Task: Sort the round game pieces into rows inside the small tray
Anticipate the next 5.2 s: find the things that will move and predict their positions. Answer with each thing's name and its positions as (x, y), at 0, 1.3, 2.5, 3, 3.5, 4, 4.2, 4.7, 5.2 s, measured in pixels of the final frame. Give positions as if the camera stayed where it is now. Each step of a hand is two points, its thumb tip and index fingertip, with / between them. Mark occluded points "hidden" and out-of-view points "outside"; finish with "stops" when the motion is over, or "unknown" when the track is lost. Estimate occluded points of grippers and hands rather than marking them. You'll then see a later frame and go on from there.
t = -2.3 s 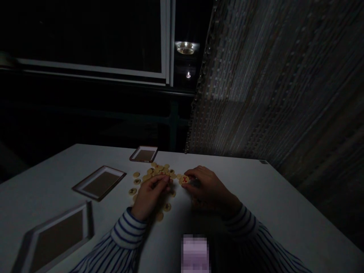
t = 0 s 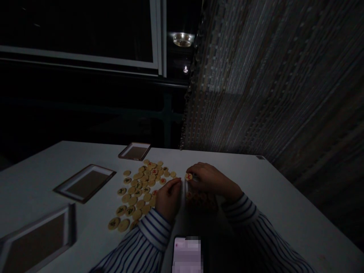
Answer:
round wooden piece with red character: (189, 177) (189, 187) stops
left hand: (182, 183)/(182, 180) (184, 196)/(189, 186) stops
right hand: (190, 181)/(187, 174) (191, 187)/(191, 186) (194, 187)/(192, 188) (193, 187)/(191, 188) (193, 186)/(192, 188) (201, 178)/(198, 180) (201, 179)/(199, 181) (202, 183)/(200, 186) (201, 185)/(198, 187)

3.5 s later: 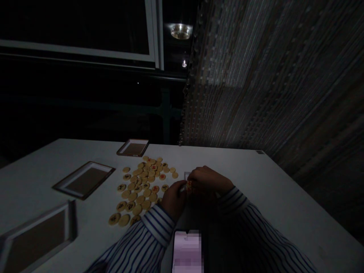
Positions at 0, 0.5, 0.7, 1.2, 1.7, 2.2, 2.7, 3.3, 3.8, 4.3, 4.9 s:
left hand: (184, 192)/(189, 182) (185, 191)/(188, 182) (185, 191)/(188, 182) (186, 191)/(188, 182) (185, 191)/(188, 182) (185, 192)/(187, 182) (185, 191)/(188, 182) (186, 191)/(188, 183) (186, 191)/(187, 183) (182, 183)/(181, 176) (142, 152)/(143, 148)
right hand: (193, 182)/(192, 183) (201, 173)/(197, 175) (201, 174)/(198, 176) (201, 178)/(200, 181) (201, 180)/(197, 182) (203, 180)/(200, 182) (209, 171)/(205, 172) (211, 178)/(207, 179) (211, 179)/(207, 180) (209, 169)/(205, 167) (198, 160)/(194, 158)

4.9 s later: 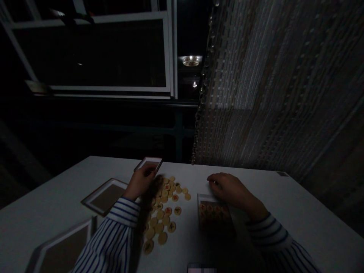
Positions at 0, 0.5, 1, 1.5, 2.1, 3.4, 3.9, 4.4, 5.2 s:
left hand: (157, 172)/(158, 168) (148, 173)/(151, 168) (147, 174)/(152, 170) (156, 172)/(161, 171) (159, 167)/(161, 171) (149, 174)/(150, 174) (148, 173)/(151, 174) (150, 169)/(153, 170) (159, 169)/(162, 168)
right hand: (211, 182)/(207, 180) (169, 180)/(167, 179) (167, 182)/(166, 180) (159, 171)/(161, 172) (160, 167)/(160, 167) (160, 178)/(162, 177) (160, 180)/(162, 176) (157, 172)/(154, 166) (161, 176)/(159, 165)

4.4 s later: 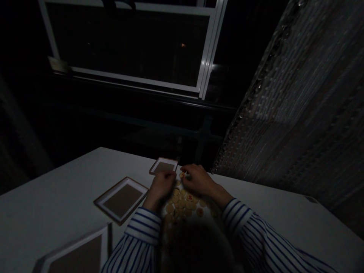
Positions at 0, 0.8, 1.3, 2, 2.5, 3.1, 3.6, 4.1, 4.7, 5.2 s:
round wooden piece with red character: (183, 175) (197, 180) (209, 185) (226, 194) (251, 196) (246, 193) (243, 196) (243, 197) (243, 208) (240, 218)
left hand: (175, 174)/(177, 175) (196, 178)/(197, 177) (207, 182)/(206, 180) (224, 191)/(220, 188) (247, 192)/(243, 191) (245, 194)/(238, 191) (239, 192)/(237, 192) (236, 193)/(231, 187) (231, 197)/(229, 191) (227, 199)/(225, 194)
right hand: (183, 179)/(180, 171) (197, 187)/(195, 173) (227, 195)/(224, 182) (246, 197)/(239, 189) (251, 198)/(242, 191) (246, 194)/(237, 192) (242, 201)/(234, 191) (243, 202)/(234, 192) (243, 211)/(239, 207) (240, 220)/(239, 217)

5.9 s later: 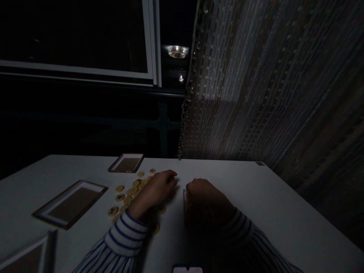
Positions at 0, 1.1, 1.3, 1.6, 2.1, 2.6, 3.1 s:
left hand: (176, 180)/(177, 176) (176, 180)/(178, 176) (176, 181)/(178, 176) (175, 181)/(177, 176) (174, 179)/(175, 175) (171, 176)/(172, 171) (165, 171)/(165, 167)
right hand: (189, 194)/(191, 193) (192, 193)/(192, 195) (191, 194)/(191, 194) (191, 193)/(191, 195) (191, 194)/(191, 195) (195, 180)/(197, 182) (193, 175)/(194, 178)

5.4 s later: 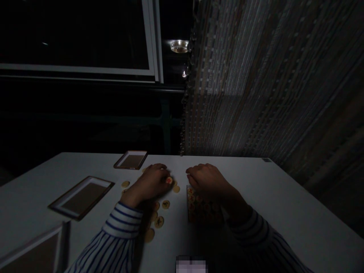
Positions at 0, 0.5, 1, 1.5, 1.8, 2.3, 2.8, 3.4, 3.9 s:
round wooden piece with dense red character: (169, 180) (176, 174) (182, 174) (184, 176) (184, 174) stops
left hand: (171, 181)/(170, 180) (177, 176)/(179, 170) (182, 178)/(185, 173) (186, 176)/(186, 175) (187, 175)/(185, 175) (184, 172)/(182, 171) (182, 168)/(183, 172) stops
right hand: (190, 176)/(190, 177) (188, 174)/(189, 177) (185, 175)/(186, 176) (188, 175)/(187, 177) (190, 174)/(186, 177) (187, 173)/(183, 173) stops

